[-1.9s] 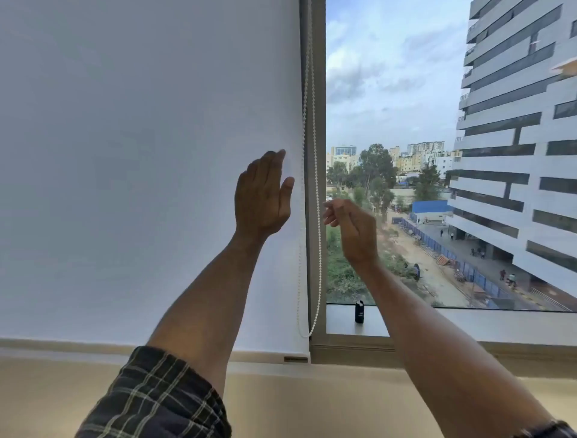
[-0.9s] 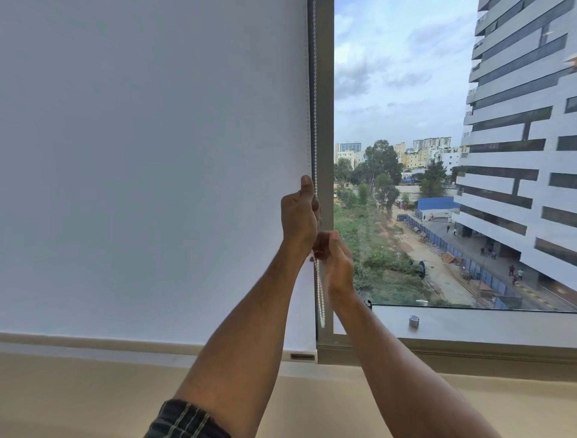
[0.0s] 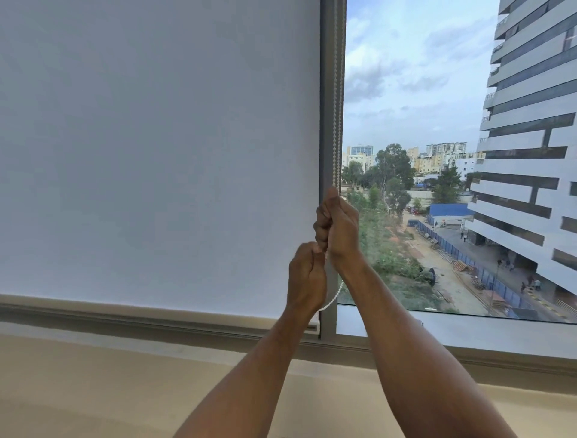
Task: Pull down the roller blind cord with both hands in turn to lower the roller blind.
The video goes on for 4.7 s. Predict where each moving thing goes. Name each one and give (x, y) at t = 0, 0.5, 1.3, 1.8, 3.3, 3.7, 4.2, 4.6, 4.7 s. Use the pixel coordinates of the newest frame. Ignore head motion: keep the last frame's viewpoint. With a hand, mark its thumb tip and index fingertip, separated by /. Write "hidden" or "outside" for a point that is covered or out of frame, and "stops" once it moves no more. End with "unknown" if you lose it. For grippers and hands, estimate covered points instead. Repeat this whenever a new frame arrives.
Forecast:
white beaded pull cord: (335, 163) (328, 158) (327, 166) (351, 162) (318, 177) (317, 181) (323, 168) (313, 173) (318, 174)
white roller blind: (160, 158) (164, 143) (169, 134) (172, 118) (180, 96) (188, 93) (184, 76) (182, 61) (185, 61)
left hand: (311, 242)/(325, 254) (329, 179)/(337, 215) (324, 258)/(329, 285) (313, 176)/(338, 203) (318, 184)/(332, 216) (316, 198)/(322, 232) (318, 255)/(324, 286) (300, 194)/(324, 217) (314, 188)/(327, 219)
right hand: (330, 193)/(329, 220) (319, 252)/(314, 267) (322, 189)/(314, 212) (314, 246)/(306, 257) (308, 264)/(305, 277) (341, 254)/(336, 236) (318, 194)/(314, 219) (307, 252)/(301, 265) (308, 259)/(302, 271)

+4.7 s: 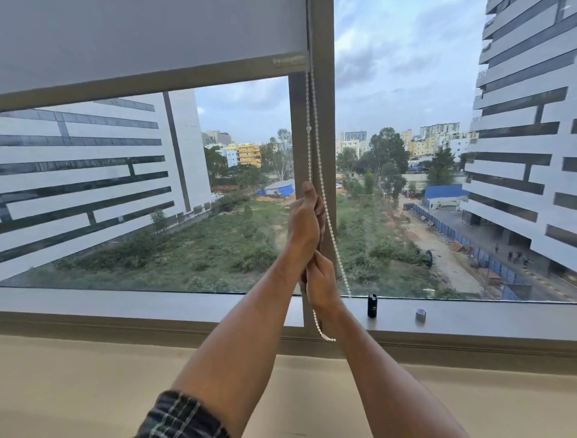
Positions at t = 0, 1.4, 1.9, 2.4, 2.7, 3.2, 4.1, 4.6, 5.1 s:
white beaded pull cord: (310, 167) (313, 158) (312, 164) (313, 167) (310, 158) (313, 168) (307, 169) (310, 169) (298, 172)
white roller blind: (153, 47) (57, 2) hidden hidden hidden hidden hidden hidden hidden
left hand: (307, 182)/(322, 215) (309, 173)/(320, 207) (313, 245)/(317, 282) (281, 238)/(305, 247) (310, 178)/(322, 212) (316, 236)/(321, 274) (306, 186)/(313, 218) (310, 246)/(319, 280) (271, 205)/(297, 219)
right hand: (305, 257)/(298, 271) (309, 256)/(302, 271) (316, 188)/(294, 201) (313, 227)/(306, 248) (308, 256)/(303, 271) (331, 184)/(306, 193) (305, 265)/(300, 280) (317, 188)/(297, 205) (296, 235)/(286, 246)

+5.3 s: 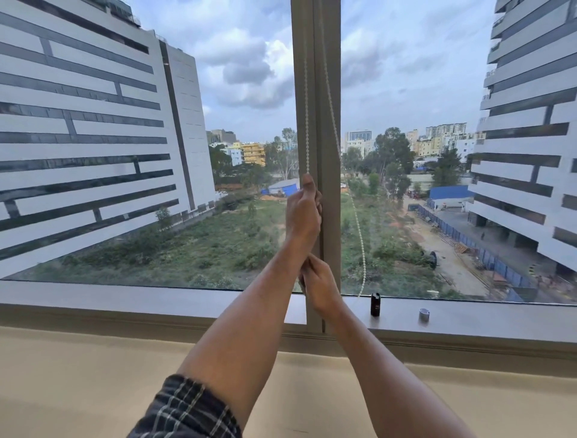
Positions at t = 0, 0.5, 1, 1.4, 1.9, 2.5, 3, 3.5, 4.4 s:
white beaded pull cord: (307, 158) (318, 166) (309, 158) (314, 159) (312, 159) (304, 158) (320, 160) (311, 162) (319, 159)
left hand: (305, 176)/(318, 207) (320, 232)/(330, 268) (284, 242)/(302, 251) (313, 178)/(325, 213) (313, 233)/(322, 266) (280, 196)/(305, 207) (319, 198)/(327, 232) (310, 242)/(316, 274) (320, 189)/(329, 225)
right hand: (300, 260)/(297, 271) (341, 187)/(318, 193) (305, 219)/(297, 237) (310, 255)/(304, 271) (324, 176)/(300, 187) (302, 238)/(297, 256) (326, 260)/(318, 248) (309, 179)/(305, 207) (327, 248)/(315, 251)

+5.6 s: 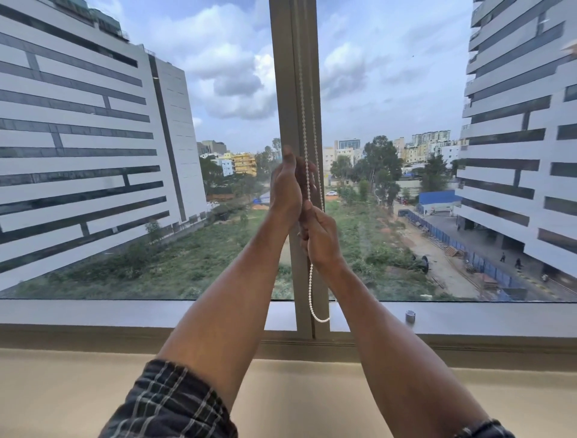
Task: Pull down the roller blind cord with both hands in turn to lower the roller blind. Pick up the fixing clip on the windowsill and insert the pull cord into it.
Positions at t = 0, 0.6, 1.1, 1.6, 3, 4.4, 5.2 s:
white beaded pull cord: (307, 163) (295, 132) (308, 152) (332, 214) (332, 214) (332, 214) (317, 236)
black fixing clip: (364, 307) (364, 307) (364, 307) (364, 307) (359, 306) (316, 336) (294, 332)
small silver cap: (410, 317) (410, 317) (410, 317) (410, 317) (395, 300) (347, 327) hidden
left hand: (290, 147)/(315, 173) (296, 143)/(301, 177) (329, 182)/(322, 163) (389, 255)/(389, 250) (366, 305)/(353, 307) (312, 341)/(310, 331) (296, 331)/(300, 327)
right hand: (306, 204)/(305, 227) (296, 213)/(290, 231) (318, 250)/(311, 240) (369, 269)/(368, 272) (383, 300)/(385, 300) (341, 321)/(331, 322) (312, 295)/(308, 303)

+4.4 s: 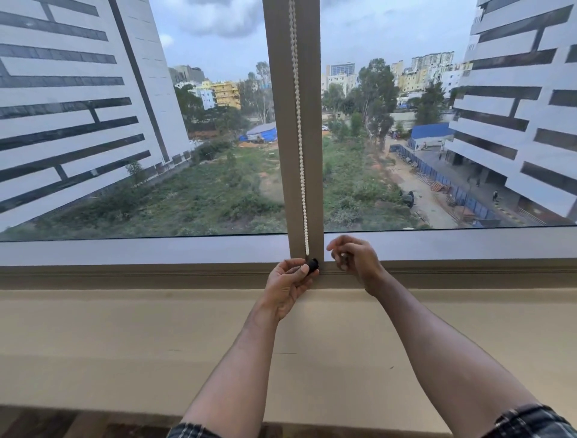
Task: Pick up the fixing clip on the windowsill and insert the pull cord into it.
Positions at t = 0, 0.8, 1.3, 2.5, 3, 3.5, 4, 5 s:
white beaded pull cord: (301, 154) (323, 150) (338, 151) (328, 145) (346, 146) (259, 159) (245, 153) (252, 159)
black fixing clip: (311, 266) (288, 263) (298, 250) (300, 239) (301, 235) (301, 241) stops
small silver cap: (343, 256) hidden hidden hidden hidden (310, 209) (308, 222) (306, 225)
left hand: (307, 271)/(305, 262) (291, 262)/(294, 258) (306, 256)/(298, 247) (310, 243)/(303, 229) (308, 239)/(304, 225) (315, 243)/(305, 230) (311, 244)/(304, 227) (310, 242)/(294, 216)
right hand: (336, 251)/(327, 252) (307, 226)/(302, 235) (306, 241)/(308, 243) (313, 234)/(314, 235) (329, 246)/(315, 246) (307, 211)/(306, 202) (309, 232)/(309, 218) (308, 237)/(307, 223)

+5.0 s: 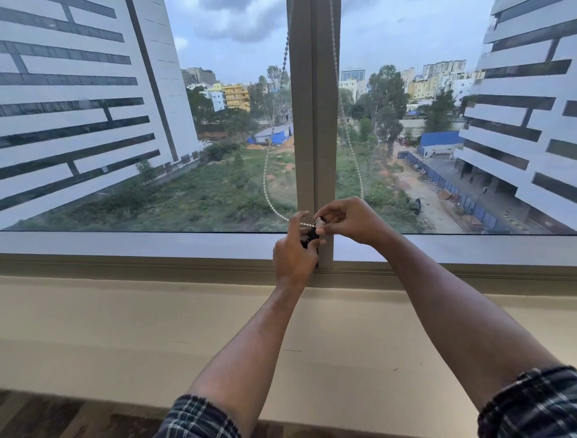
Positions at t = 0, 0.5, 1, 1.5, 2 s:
white beaded pull cord: (268, 158) (261, 157) (265, 159) (304, 161) (297, 163)
black fixing clip: (310, 238) (313, 238) (315, 240) (313, 250) (311, 262)
small silver cap: (319, 223) (323, 224) (324, 226) (321, 236) (315, 251)
left hand: (321, 240)/(307, 214) (324, 241)/(310, 216) (325, 243)/(312, 218) (323, 251)/(313, 240) (320, 266)/(310, 252)
right hand: (320, 234)/(319, 221) (323, 234)/(326, 222) (326, 238)/(323, 225) (318, 242)/(324, 236) (311, 252)/(329, 264)

